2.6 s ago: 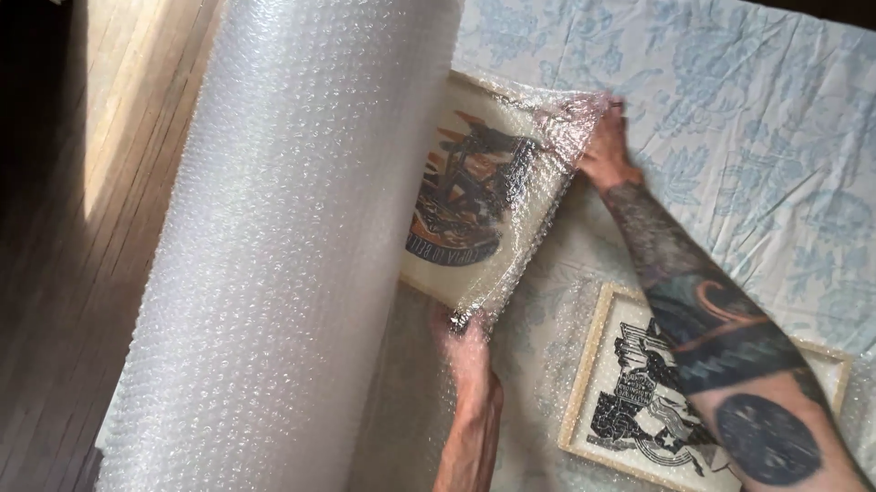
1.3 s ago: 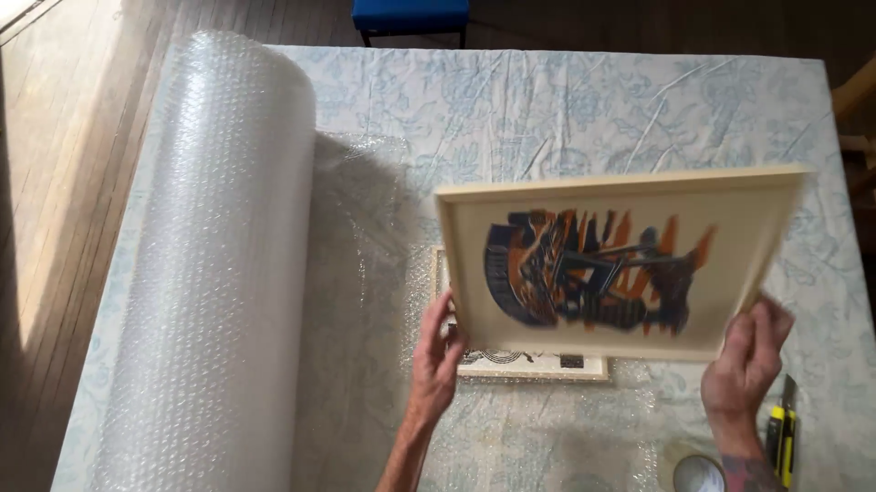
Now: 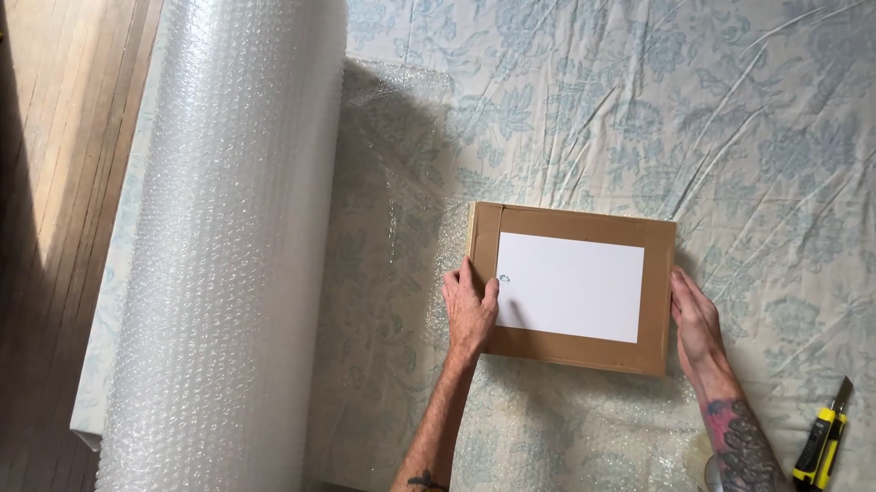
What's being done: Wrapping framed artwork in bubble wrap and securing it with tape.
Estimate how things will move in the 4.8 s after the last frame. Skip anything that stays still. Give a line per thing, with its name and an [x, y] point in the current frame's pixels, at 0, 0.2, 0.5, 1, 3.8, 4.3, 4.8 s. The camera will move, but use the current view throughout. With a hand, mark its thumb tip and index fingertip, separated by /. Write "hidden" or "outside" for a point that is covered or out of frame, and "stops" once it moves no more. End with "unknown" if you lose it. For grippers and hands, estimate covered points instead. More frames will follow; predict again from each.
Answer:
wood-framed orange and black print: [571, 288] [567, 287] [563, 287] [560, 281] [567, 252] stops
wood-framed colorful blue picture: hidden hidden hidden hidden [185, 100] [240, 170] [332, 288]
large bubble wrap roll: [226, 246] [226, 246] [226, 246] [226, 246] hidden [234, 187] [236, 176]
left hand: [493, 281]/[466, 256] [490, 281]/[464, 258] [491, 281]/[461, 256] [470, 294]/[455, 264] [138, 171]/[157, 166] unknown
right hand: [676, 278]/[677, 268] [670, 273]/[672, 264] [665, 272]/[664, 262] [653, 281]/[670, 268] unknown

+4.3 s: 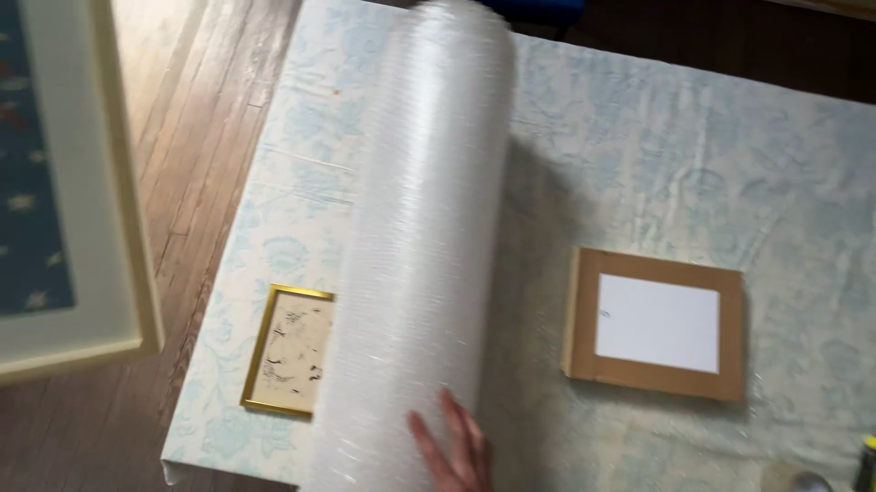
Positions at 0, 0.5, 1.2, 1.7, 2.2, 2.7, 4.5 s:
wood-framed colorful blue picture: [414, 226] [541, 345] [694, 371] [683, 343] [799, 338] [849, 308] [854, 308]
bubble wrap sheet: [643, 437] [643, 437] [643, 437] [643, 437] [643, 437] [643, 437] outside
large bubble wrap roll: [418, 246] [452, 242] stops
right hand: [416, 473]/[411, 419] [795, 419]/[746, 392] [794, 393]/[788, 375] [778, 365]/[774, 350] outside outside outside

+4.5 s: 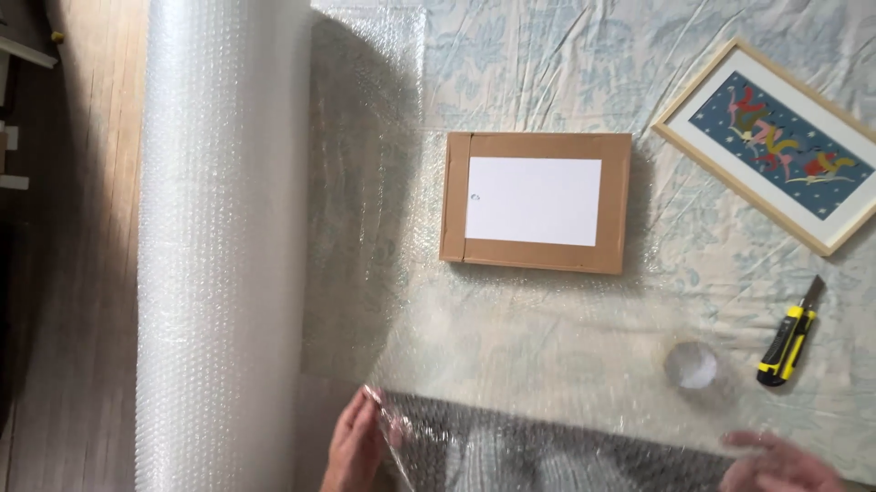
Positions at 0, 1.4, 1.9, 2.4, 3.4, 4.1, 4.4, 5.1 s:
wood-framed orange and black print: [534, 201] [534, 201] [534, 201] [537, 197] [539, 200] [523, 233] [524, 271] [512, 283]
wood-framed black and white print: hidden hidden hidden hidden hidden [525, 210] [526, 255] [509, 256]
bubble wrap sheet: [547, 369] [546, 177] [545, 169] [541, 182] [546, 195] [551, 233] [553, 257] [551, 262]
left hand: [374, 408]/[381, 385] [463, 83]/[448, 81] [532, 197]/[531, 194] [550, 258]/[542, 269] [564, 267]/[548, 274] [548, 289]/[534, 267] [530, 299]/[525, 279] [484, 318]/[485, 308]
right hand: [766, 467]/[734, 428] [651, 84]/[648, 77] [560, 132]/[554, 116] [531, 142]/[539, 131] [509, 136]/[541, 132] [530, 218]/[529, 180] [530, 269]/[525, 222] [524, 307]/[518, 255]

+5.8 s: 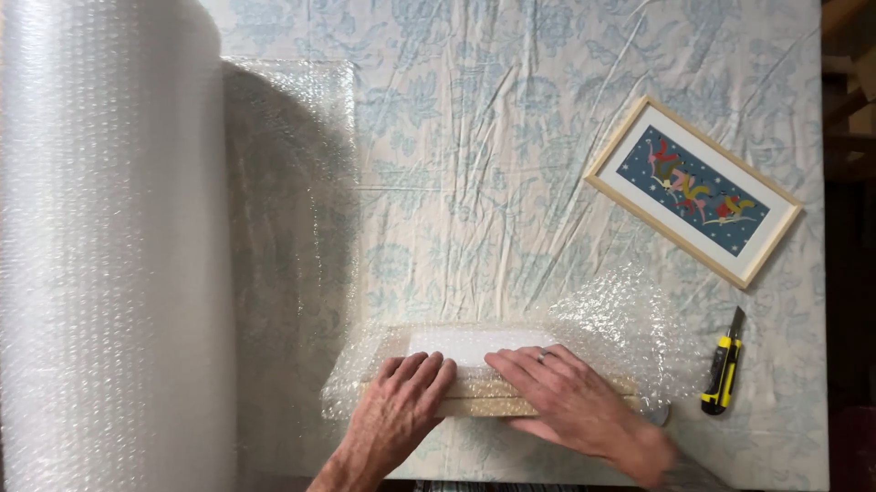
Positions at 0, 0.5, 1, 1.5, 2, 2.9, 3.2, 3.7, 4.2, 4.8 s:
wood-framed orange and black print: [490, 407] [516, 416] [511, 418] [503, 423] hidden hidden hidden hidden hidden hidden
wood-framed black and white print: [482, 358] [498, 353] [493, 351] [491, 356] [481, 363] [485, 410] [482, 407] [483, 412] [487, 417] [497, 422]
bubble wrap sheet: [506, 348] [516, 353] [509, 355] [501, 357] [492, 368] [497, 412] [488, 410] [490, 416] [495, 422] [511, 428]
left hand: [435, 410]/[453, 363] [449, 421]/[449, 367] [444, 418]/[440, 365] [384, 432]/[399, 368] [382, 439]/[413, 385] [406, 470]/[452, 450] [404, 466]/[450, 449] [443, 491]/[453, 446] [488, 443]/[489, 411] [606, 477]/[601, 441]
right hand: [510, 436]/[491, 360] [690, 380]/[672, 378] [655, 408]/[671, 366] [626, 437]/[603, 375] [617, 452]/[584, 389] [583, 473]/[551, 459] [575, 475]/[546, 458] [568, 487]/[539, 458] [548, 490]/[550, 460] [683, 443]/[674, 428]

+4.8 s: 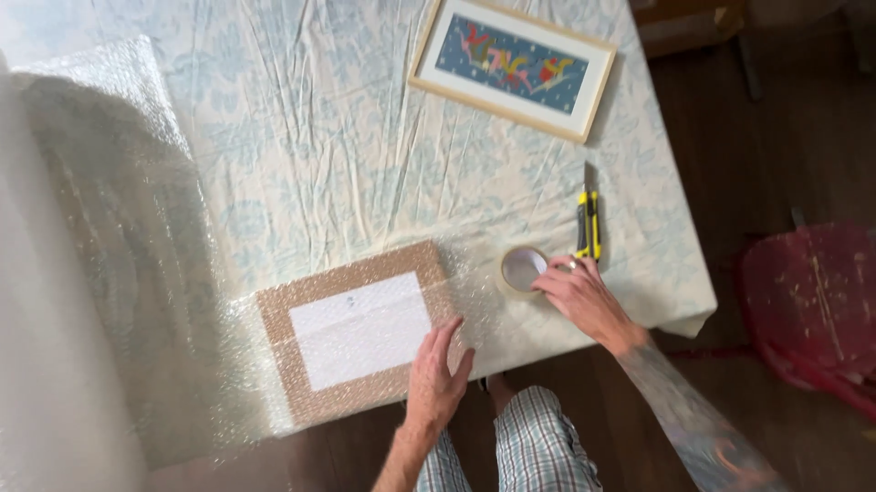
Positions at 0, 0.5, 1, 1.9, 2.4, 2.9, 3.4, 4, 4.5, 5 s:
roll of clear packing tape: [521, 271] [579, 336] [547, 385] [519, 444] [522, 451] [516, 441] [524, 425] [566, 333] [571, 303] [572, 310]
left hand: [472, 349]/[462, 317] [596, 379]/[582, 357] [592, 427]/[594, 409] [552, 488]/[526, 461] [549, 480]/[522, 458] [552, 465]/[516, 423] [564, 435]/[522, 382] [581, 331]/[549, 302] [573, 285]/[562, 255] [569, 303]/[581, 246]
right hand: [548, 300]/[536, 289] [598, 375]/[603, 354] [606, 400]/[600, 377] [553, 412]/[522, 401] [559, 423]/[551, 426] [562, 400]/[549, 375] [573, 370]/[567, 365] [574, 255]/[568, 250] [586, 236]/[579, 238] [591, 229]/[585, 232]

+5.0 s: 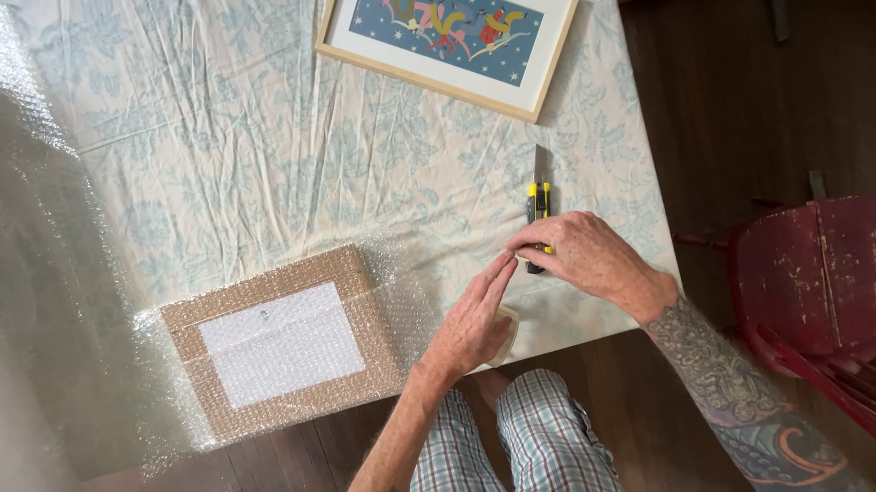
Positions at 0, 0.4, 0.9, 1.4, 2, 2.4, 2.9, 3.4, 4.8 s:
roll of clear packing tape: [502, 335] [493, 336] [489, 335] [484, 337] [486, 331] [485, 322] [481, 328] [481, 329] [477, 322]
yellow and black utility knife: [538, 212] [534, 219] [580, 342] [543, 336] [530, 338] [528, 336] [519, 336] [517, 326] [587, 311]
left hand: [503, 322]/[513, 261] [504, 326]/[511, 255] [507, 330]/[522, 253] [494, 331]/[490, 269] [478, 289]/[500, 252] [483, 319]/[502, 253] [493, 334]/[503, 250] [485, 331]/[505, 257] [509, 335]/[465, 243]
right hand: [516, 248]/[510, 250] [521, 221]/[551, 193] [589, 367]/[574, 316] [500, 358]/[518, 343] [491, 350]/[512, 341] [500, 357]/[515, 337] [524, 364]/[530, 314] [537, 346]/[534, 305] [501, 284]/[511, 247]

